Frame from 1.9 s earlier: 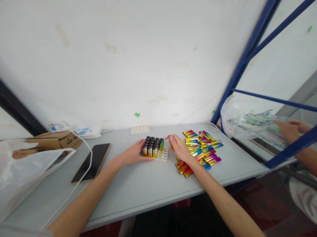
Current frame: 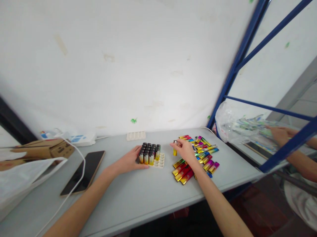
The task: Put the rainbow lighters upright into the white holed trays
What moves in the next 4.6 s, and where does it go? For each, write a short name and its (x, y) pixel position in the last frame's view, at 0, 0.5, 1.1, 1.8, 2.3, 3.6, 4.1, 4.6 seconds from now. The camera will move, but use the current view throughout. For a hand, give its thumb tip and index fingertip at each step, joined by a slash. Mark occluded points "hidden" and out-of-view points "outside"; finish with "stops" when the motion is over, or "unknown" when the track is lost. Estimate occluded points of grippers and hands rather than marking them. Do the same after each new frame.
rainbow lighter: (175, 148) (176, 144) (170, 146) (159, 157) stops
red and gold rainbow lighter: hidden hidden hidden hidden hidden (174, 143) (170, 147) (169, 147)
right hand: (170, 143)/(176, 148) (170, 139)/(175, 148) (165, 146)/(168, 151) (155, 160)/(164, 162) (188, 136)/(183, 135) (172, 132)/(172, 145) (167, 136)/(169, 151) (168, 139)/(163, 148)

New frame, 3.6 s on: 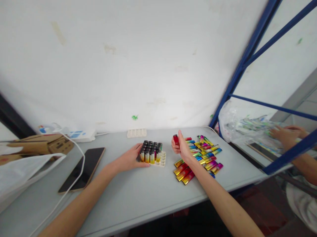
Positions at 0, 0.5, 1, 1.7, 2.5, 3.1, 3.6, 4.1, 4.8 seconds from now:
red and gold rainbow lighter: (176, 141) (171, 145) (171, 145) (159, 158) stops
blue and gold rainbow lighter: hidden hidden hidden hidden hidden hidden hidden (183, 138) (177, 131)
right hand: (174, 130)/(174, 143) (169, 134)/(171, 149) (170, 137)/(164, 146) (156, 158)/(164, 158) (180, 146)/(182, 150) (174, 158)/(172, 152) (186, 135)/(182, 132) (182, 139)/(183, 140) (174, 127)/(177, 132)

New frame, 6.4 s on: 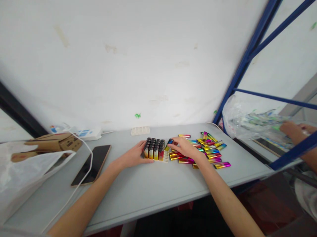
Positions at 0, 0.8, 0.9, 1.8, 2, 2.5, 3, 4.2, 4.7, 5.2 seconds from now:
blue and gold rainbow lighter: hidden hidden hidden (181, 141) (178, 139) (178, 139) (174, 138) (175, 136) (167, 148) (167, 149)
right hand: (167, 145)/(171, 147) (189, 135)/(186, 132) (191, 138)/(188, 135) (176, 130)/(179, 139) (177, 128)/(174, 136) (175, 130)/(178, 142) (173, 132)/(171, 141) (173, 136)/(173, 137) (164, 146)/(170, 147) (181, 138)/(180, 138)

